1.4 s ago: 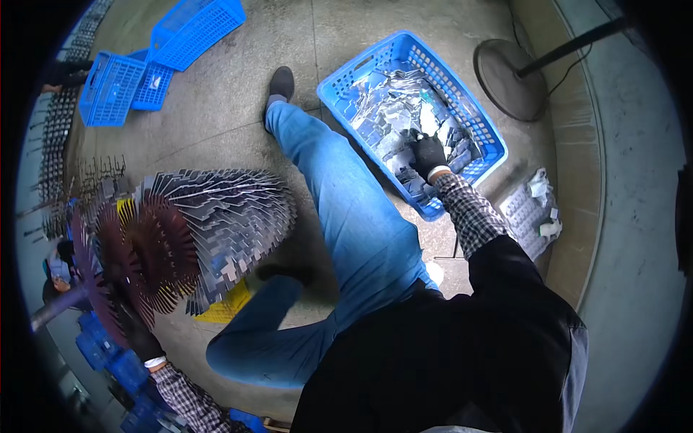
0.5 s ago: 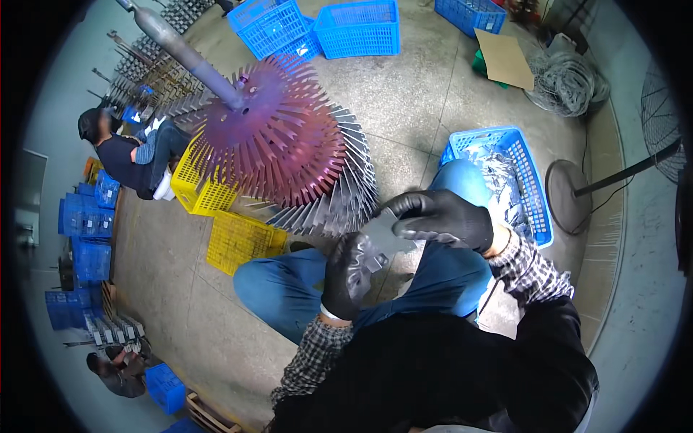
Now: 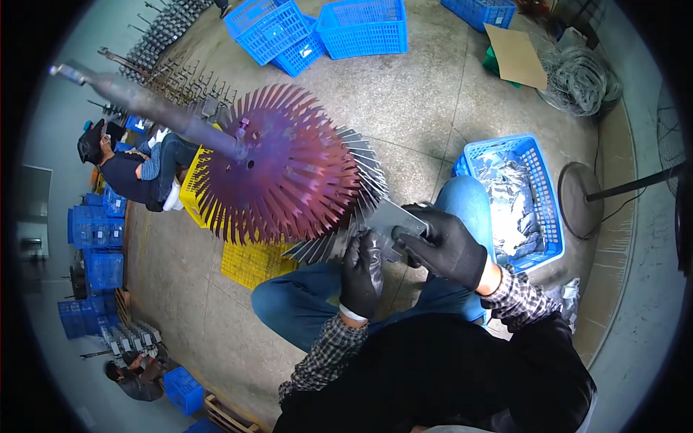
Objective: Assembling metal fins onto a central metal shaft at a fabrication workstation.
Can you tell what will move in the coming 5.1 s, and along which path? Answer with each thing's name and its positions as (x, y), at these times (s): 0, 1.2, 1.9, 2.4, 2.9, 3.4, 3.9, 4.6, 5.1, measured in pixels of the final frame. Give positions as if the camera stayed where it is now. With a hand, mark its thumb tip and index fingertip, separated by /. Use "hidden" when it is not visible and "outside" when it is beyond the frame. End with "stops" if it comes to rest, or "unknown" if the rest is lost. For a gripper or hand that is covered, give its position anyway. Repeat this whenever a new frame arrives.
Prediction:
purple slotted disc rack on metal shaft: (290, 171) (290, 171) (280, 169) (278, 166) (277, 166) (271, 175) (311, 176) (295, 183) (330, 181)
notched silver metal fin: (394, 227) (369, 172) (363, 170) (359, 171) (361, 170) (352, 180) (359, 219) stops
left hand: (375, 245)/(377, 230) (366, 293)/(365, 263) (360, 192)/(341, 149) (340, 178)/(336, 147) (345, 178)/(340, 150) (339, 187)/(335, 157) (317, 188)/(311, 157) (317, 239)/(314, 212) (324, 253)/(317, 213)
right hand: (401, 242)/(400, 232) (372, 191)/(372, 176) (371, 184)/(365, 163) (368, 184)/(360, 165) (369, 184)/(359, 163) (360, 193)/(354, 175) (529, 190)/(530, 185) (502, 225)/(513, 227) (522, 217)/(523, 202)

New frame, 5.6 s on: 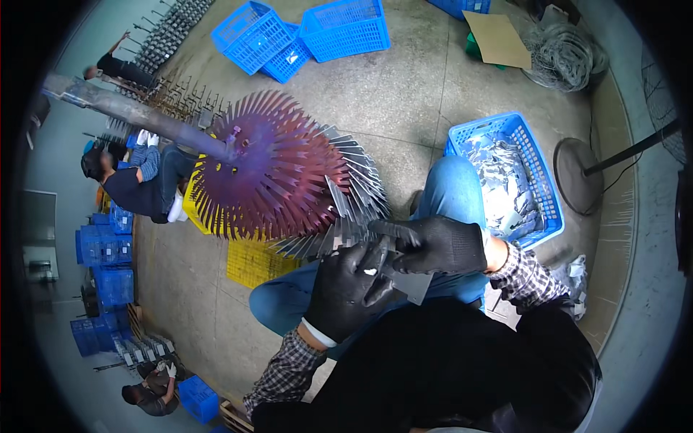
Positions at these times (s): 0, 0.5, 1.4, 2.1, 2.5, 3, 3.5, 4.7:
notched silver metal fin: (403, 258) (397, 247) (379, 174) (360, 182) (356, 184) (352, 182) (348, 181) (349, 187)
left hand: (384, 279)/(385, 242) (394, 270)/(358, 227) (329, 253)/(315, 216) (325, 229)/(309, 186) (324, 222)/(315, 178) (315, 211)/(320, 165) (322, 208)/(329, 162) (329, 199)/(331, 161)
right hand: (408, 267)/(376, 231) (405, 273)/(390, 243) (383, 190)/(385, 181) (361, 197)/(368, 191) (356, 199)/(362, 188) (356, 199)/(355, 179) (357, 197)/(356, 177) (371, 202)/(360, 178)

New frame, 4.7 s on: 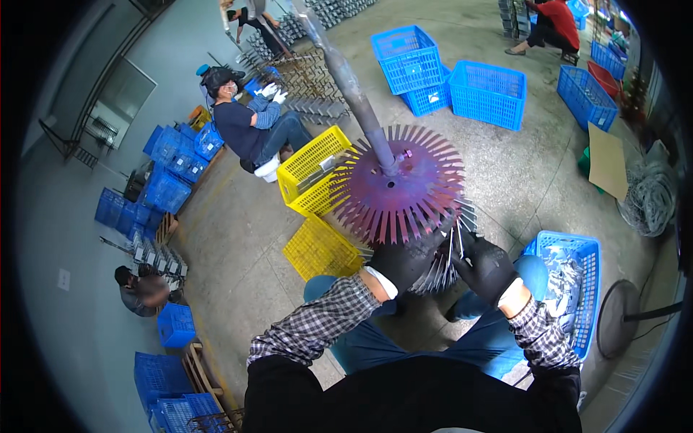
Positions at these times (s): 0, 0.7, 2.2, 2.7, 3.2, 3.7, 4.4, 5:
purple slotted disc rack on metal shaft: (403, 195) (396, 202) (390, 195) stops
notched silver metal fin: hidden hidden (555, 288) (457, 307) (463, 317) (467, 235) (461, 236) (459, 235)
left hand: (436, 241)/(455, 213) (407, 257)/(419, 230) (385, 274)/(394, 243) (431, 310)/(433, 311) (453, 307)/(453, 314) (403, 269)/(414, 236) (413, 254)/(426, 219) (420, 242)/(436, 211)
right hand: (463, 260)/(464, 237) (505, 338)/(516, 329) (574, 297)/(563, 295) (487, 304)/(478, 292) (477, 323)/(476, 297) (467, 246)/(469, 238) (458, 249)/(463, 240) (453, 248)/(458, 232)

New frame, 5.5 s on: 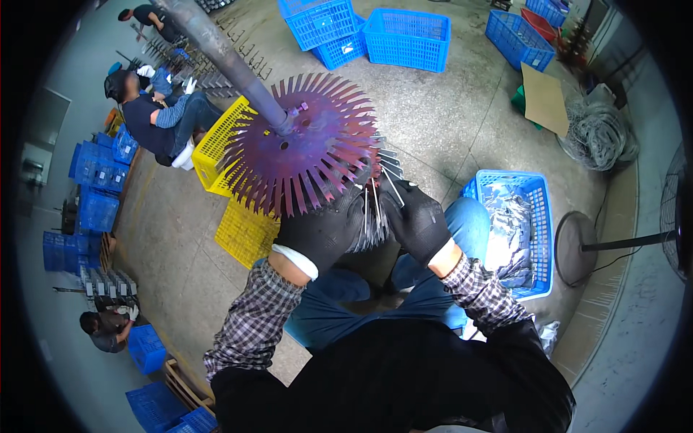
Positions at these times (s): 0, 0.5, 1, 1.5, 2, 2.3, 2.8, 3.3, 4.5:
notched silver metal fin: hidden hidden hidden hidden hidden (503, 208) (400, 256) (447, 171) (386, 180)
left hand: (358, 203)/(372, 163) (365, 205)/(380, 161) (338, 201)/(354, 165) (355, 221)/(356, 205) (350, 221)/(355, 202) (340, 252)/(350, 224) (376, 289)/(375, 283) (344, 272)/(346, 229) (349, 222)/(353, 176)
right hand: (390, 205)/(390, 184) (390, 205)/(387, 179) (501, 172)/(500, 157) (491, 264)/(502, 245) (469, 226)/(470, 227) (529, 205)/(521, 208) (435, 241)/(426, 244) (450, 188)/(451, 184) (391, 200)/(396, 192)

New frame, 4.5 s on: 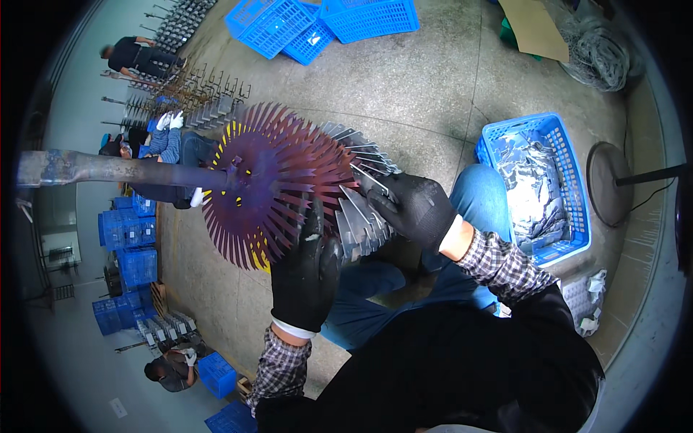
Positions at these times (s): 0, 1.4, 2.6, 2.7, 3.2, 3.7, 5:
purple slotted disc rack on metal shaft: (284, 186) (277, 186) (298, 185) (292, 188) (296, 190) (284, 189) (281, 185)
notched silver metal fin: hidden hidden hidden hidden (534, 231) (525, 197) (372, 183)
left hand: (335, 244)/(322, 200) (351, 206)/(340, 174) (292, 236)/(284, 211) (278, 238)/(272, 213) (279, 241)/(276, 214) (288, 286)/(280, 262) (315, 275)/(303, 234)
right hand: (380, 202)/(385, 190) (383, 204)/(368, 179) (518, 235)/(520, 234) (519, 233)/(521, 233) (543, 227)/(545, 230) (549, 193)/(546, 211) (378, 200)/(386, 190)

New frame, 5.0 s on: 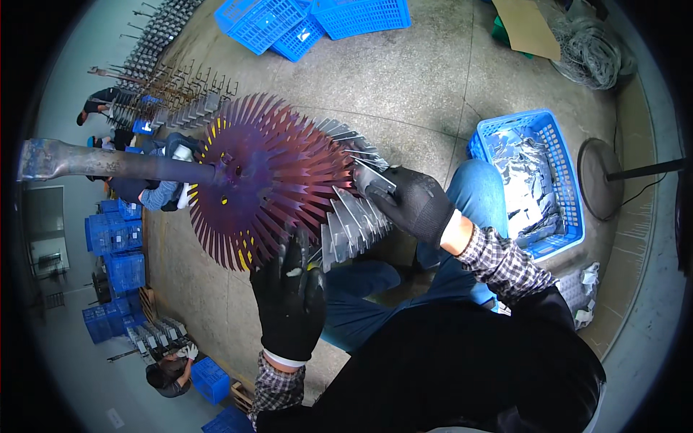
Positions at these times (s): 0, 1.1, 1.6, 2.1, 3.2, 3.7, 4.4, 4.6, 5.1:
left hand: (316, 277)/(303, 234) (331, 205)/(328, 167) (345, 202)/(335, 169) (351, 203)/(336, 170) (290, 234)/(290, 198) (274, 249)/(271, 212) (281, 243)/(274, 216) (276, 243)/(261, 220) (303, 254)/(280, 224)
right hand: (379, 196)/(386, 186) (372, 198)/(366, 178) (375, 199)/(363, 173) (378, 199)/(362, 172) (540, 199)/(543, 189) (510, 232)/(516, 216) (526, 231)/(530, 228) (535, 230)/(539, 228) (552, 222)/(547, 227)

